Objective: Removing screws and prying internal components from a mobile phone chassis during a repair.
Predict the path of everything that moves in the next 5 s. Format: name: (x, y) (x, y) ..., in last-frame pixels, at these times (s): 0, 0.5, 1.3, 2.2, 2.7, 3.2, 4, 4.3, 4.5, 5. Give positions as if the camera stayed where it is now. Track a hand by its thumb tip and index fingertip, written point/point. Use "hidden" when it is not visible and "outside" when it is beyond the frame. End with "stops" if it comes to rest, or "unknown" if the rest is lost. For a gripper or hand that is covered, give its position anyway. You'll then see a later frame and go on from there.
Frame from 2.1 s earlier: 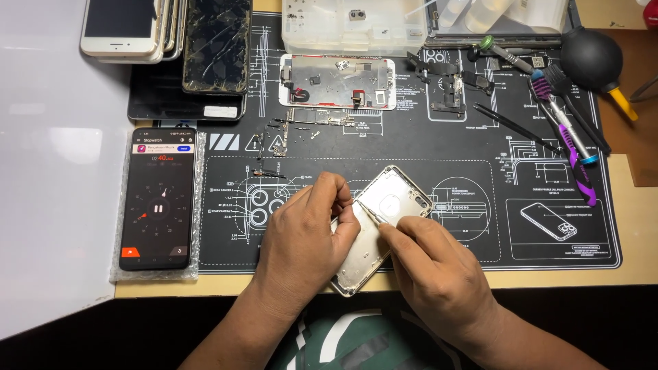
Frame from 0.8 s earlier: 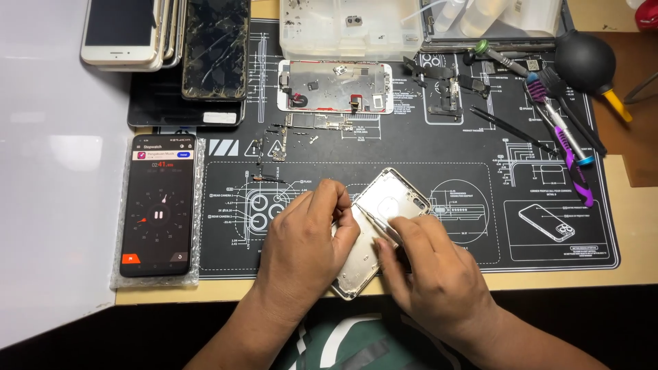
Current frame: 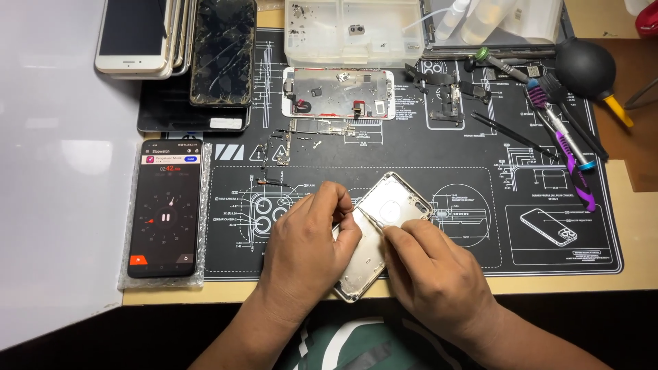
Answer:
red-capped silver screwdriver: (394, 238) (393, 236) (394, 235) (392, 237) (416, 237) (411, 177) (375, 136) (355, 145) (351, 143) (339, 148)
left hand: (342, 218)/(343, 209) (342, 217)/(343, 209) (342, 216)/(342, 209) (341, 219)/(342, 209) (335, 218)/(334, 207) (345, 225)/(354, 217) (348, 216)/(338, 215) stops
right hand: (386, 240)/(388, 230) (384, 237)/(395, 215) (389, 232)/(395, 220) (383, 238)/(385, 225) (403, 237)/(406, 221) (432, 173)/(396, 154) (351, 147)/(351, 134) (337, 151)/(335, 142) (334, 151)/(330, 142) (323, 153)/(320, 145)

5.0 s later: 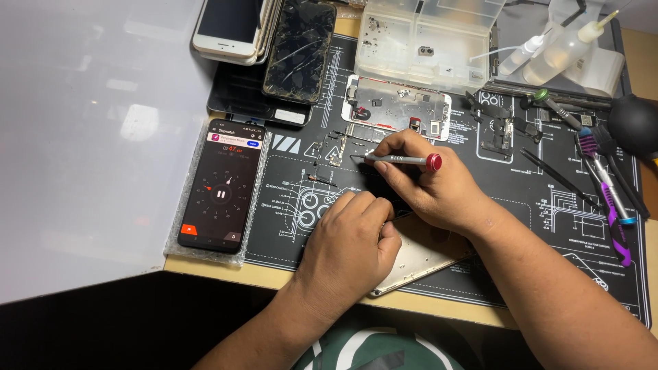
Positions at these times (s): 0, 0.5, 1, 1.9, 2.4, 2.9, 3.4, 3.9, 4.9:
red-capped silver screwdriver: (399, 159) (448, 152) (490, 258) (444, 266) (442, 263) (442, 263) (436, 264) stops
left hand: (384, 226)/(384, 224) (383, 220)/(385, 209) (384, 213)/(389, 207) (384, 223)/(392, 221) (382, 222)/(391, 220) (383, 222)/(390, 219) (384, 224)/(392, 219) stops
right hand: (382, 161)/(380, 153) (422, 157)/(419, 149) (472, 266)/(469, 249) (435, 273)/(438, 257) (433, 270)/(435, 240) (433, 270)/(436, 252) (428, 272)/(429, 255) (432, 267)/(422, 251) (435, 277)/(444, 277)

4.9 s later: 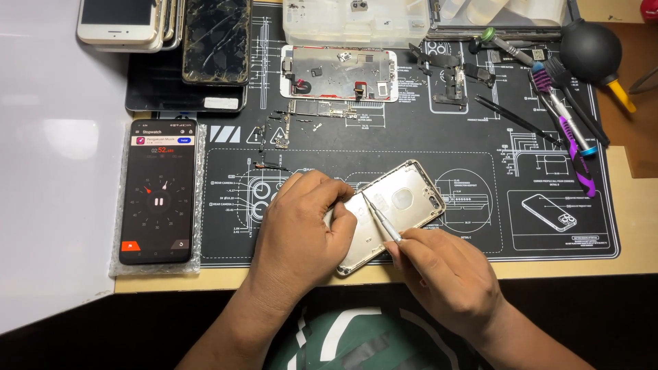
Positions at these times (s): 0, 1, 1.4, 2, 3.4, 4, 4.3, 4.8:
red-capped silver screwdriver: (394, 235) (394, 235) (394, 231) (396, 228) (394, 229) (453, 207) (477, 165) (477, 168)
left hand: (336, 208)/(349, 198) (344, 199)/(347, 200) (345, 198)/(348, 197) (343, 198)/(346, 196) (344, 197)/(347, 197) (343, 194)/(346, 194) (359, 197)/(358, 186) (350, 193)/(363, 193)
right hand: (393, 247)/(403, 245) (397, 243)/(402, 228) (399, 239)/(404, 220) (399, 240)/(404, 231) (396, 237)/(405, 226) (455, 215)/(456, 199) (482, 175)/(484, 165) (518, 152)/(516, 140)

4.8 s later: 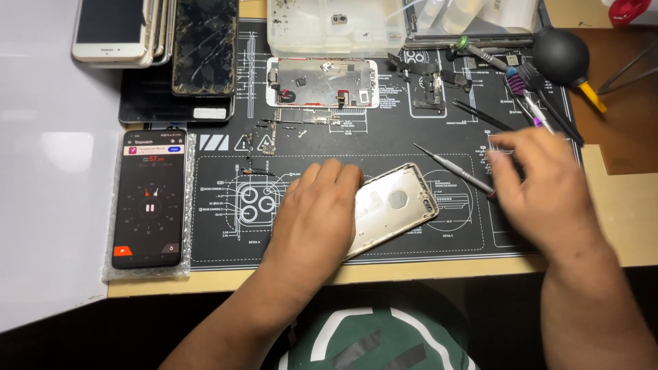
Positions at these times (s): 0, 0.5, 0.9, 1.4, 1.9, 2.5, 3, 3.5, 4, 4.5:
black tweezers: (491, 121) (491, 116) (368, 111) (334, 91) (335, 127) (338, 122) (343, 118) (338, 113) (341, 118) (359, 134)
tiny metal bracket: (302, 134) (302, 134) (302, 134) (302, 134) (302, 134) (302, 134) (302, 134) (303, 136) (305, 141) (314, 169)
left hand: (336, 197)/(349, 197) (373, 268)/(364, 185) (358, 249)/(353, 192) (348, 243)/(347, 196) (349, 244)/(348, 200) (350, 244)/(349, 202) (348, 243)/(349, 203) (348, 244)/(349, 203) (348, 244)/(349, 203) (312, 193)/(291, 162)
right hand: (495, 154)/(493, 143) (492, 116)/(503, 117) (388, 131)/(362, 119) (333, 108)/(324, 97) (331, 141)/(327, 130) (333, 133)/(329, 128) (337, 130)/(333, 135) (328, 126)/(327, 119) (335, 129)/(330, 126) (353, 146)/(352, 144)

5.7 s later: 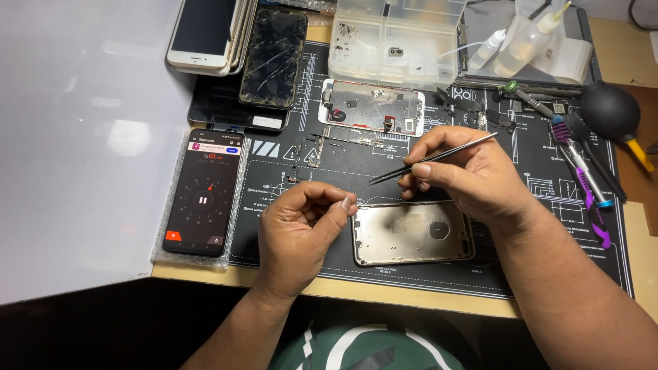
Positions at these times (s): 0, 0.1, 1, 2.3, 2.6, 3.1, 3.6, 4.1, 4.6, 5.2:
black tweezers: (433, 158) (434, 159) (424, 199) (449, 231) (443, 225) (440, 222) (443, 221) (449, 213) (453, 210) (456, 210)
tiny metal bracket: (349, 200) (353, 200) (362, 208) hidden hidden hidden hidden hidden hidden hidden
left hand: (349, 203)/(346, 200) (348, 206)/(345, 202) (352, 211)/(344, 165) (358, 212)/(357, 175) (371, 229)/(373, 199) (374, 227)/(372, 205) (373, 227)/(373, 207) (372, 220)/(373, 216) (364, 215)/(361, 190) (373, 221)/(371, 222)
right hand: (412, 172)/(410, 163) (411, 173)/(409, 162) (401, 207)/(396, 203) (426, 236)/(423, 229) (423, 231)/(418, 223) (422, 229)/(416, 222) (423, 227)/(419, 221) (430, 221)/(429, 215) (432, 218)/(432, 211) (434, 218)/(435, 211)

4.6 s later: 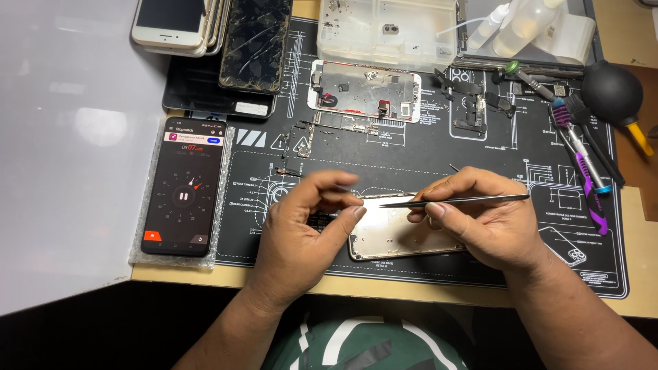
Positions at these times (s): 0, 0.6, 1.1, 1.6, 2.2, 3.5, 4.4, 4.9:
black tweezers: (453, 201) (456, 201) (478, 189) (476, 189) (470, 193) (441, 224) (442, 222) (462, 200)
left hand: (359, 209)/(355, 182) (369, 215)/(366, 216) (361, 229)/(358, 219) (354, 213)/(349, 201) (351, 215)/(341, 185) (361, 212)/(376, 181) (368, 214)/(377, 184) (369, 214)/(375, 193)
right hand: (431, 210)/(430, 203) (433, 210)/(434, 203) (453, 194)/(453, 186) (450, 195)/(451, 185) (444, 201)/(444, 190) (421, 234)/(416, 222) (423, 230)/(421, 219) (437, 205)/(437, 202)

